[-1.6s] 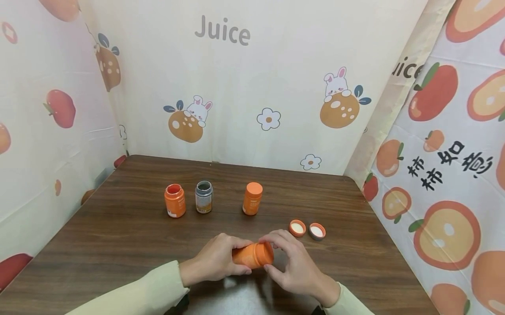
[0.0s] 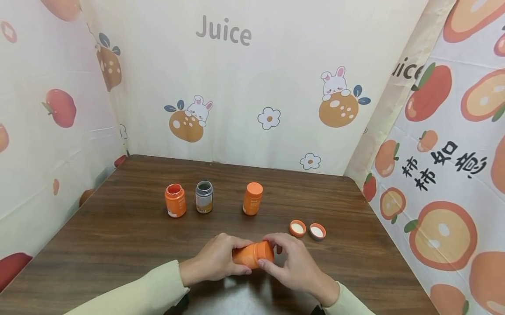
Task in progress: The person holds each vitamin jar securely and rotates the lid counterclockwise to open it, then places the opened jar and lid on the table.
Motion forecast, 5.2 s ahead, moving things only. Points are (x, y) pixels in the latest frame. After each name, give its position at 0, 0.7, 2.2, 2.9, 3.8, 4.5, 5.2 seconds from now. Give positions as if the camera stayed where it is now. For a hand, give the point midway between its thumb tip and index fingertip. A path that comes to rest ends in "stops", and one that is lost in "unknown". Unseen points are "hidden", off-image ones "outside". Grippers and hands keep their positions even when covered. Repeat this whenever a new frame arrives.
orange vitamin jar: (247, 256) (247, 255) (248, 250) (248, 249) (246, 246) (243, 242) (237, 235)
orange jar lid: (266, 252) (269, 252) (289, 244) (298, 242) (310, 242) (319, 244) (322, 245)
left hand: (255, 261) (254, 261) (251, 256) (250, 255) (249, 252) (246, 249) (239, 240)
right hand: (260, 254) (264, 255) (285, 249) (295, 245) (312, 247) (321, 247) (323, 249)

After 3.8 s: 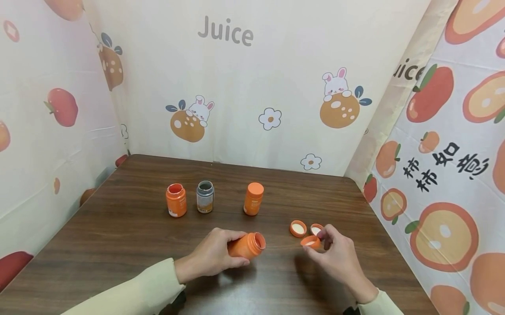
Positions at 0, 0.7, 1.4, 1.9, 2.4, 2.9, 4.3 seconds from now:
orange vitamin jar: (247, 246) (244, 242) (238, 235) (229, 228) (217, 218) (210, 215) (203, 214)
orange jar lid: (311, 242) (320, 244) (322, 246) (323, 248) stops
left hand: (250, 252) (247, 249) (240, 240) (231, 234) (218, 224) (211, 219) (201, 216)
right hand: (313, 247) (321, 248) (324, 249) (325, 251) (326, 255) (326, 257) (318, 248)

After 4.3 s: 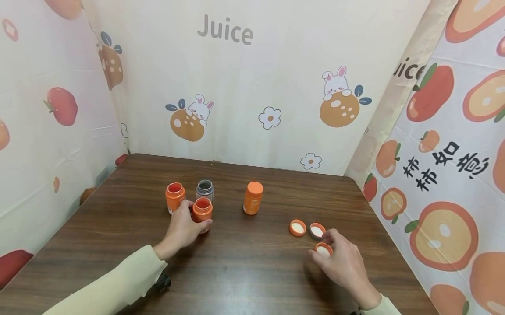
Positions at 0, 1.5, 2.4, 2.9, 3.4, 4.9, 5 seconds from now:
left hand: (201, 215) (205, 208) (227, 203) (240, 207) (247, 209) (249, 202) (250, 202)
right hand: (317, 247) (298, 243) (295, 240) (292, 241) (289, 242) (281, 245) (279, 245)

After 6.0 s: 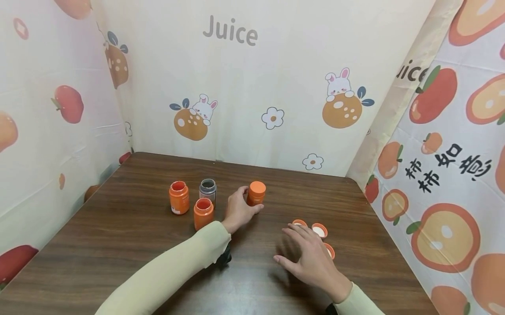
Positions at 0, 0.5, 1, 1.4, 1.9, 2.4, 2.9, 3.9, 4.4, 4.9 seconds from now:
slim orange vitamin jar: (255, 199) (256, 200) (255, 200) (256, 200) (258, 203) (258, 207) (254, 212) (252, 225) (251, 231) (249, 237)
orange lid of slim jar: (257, 187) (257, 187) (257, 188) (259, 188) (261, 193) (262, 197) (260, 203) (262, 216) (261, 224) (261, 230)
left hand: (256, 197) (256, 196) (256, 197) (257, 197) (260, 201) (261, 206) (258, 213) (257, 226) (256, 233) (255, 239)

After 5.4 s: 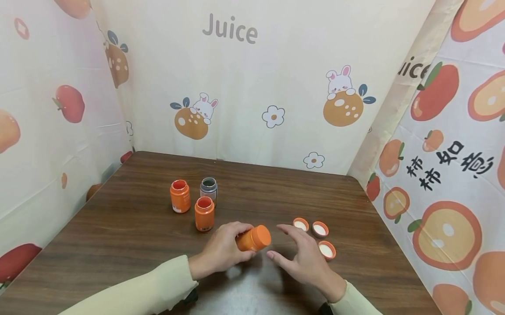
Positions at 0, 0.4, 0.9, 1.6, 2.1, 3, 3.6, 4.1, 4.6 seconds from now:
right hand: (272, 242) (269, 242) (261, 240) (258, 241) (258, 241) (258, 242) (259, 244) (258, 242) (261, 240)

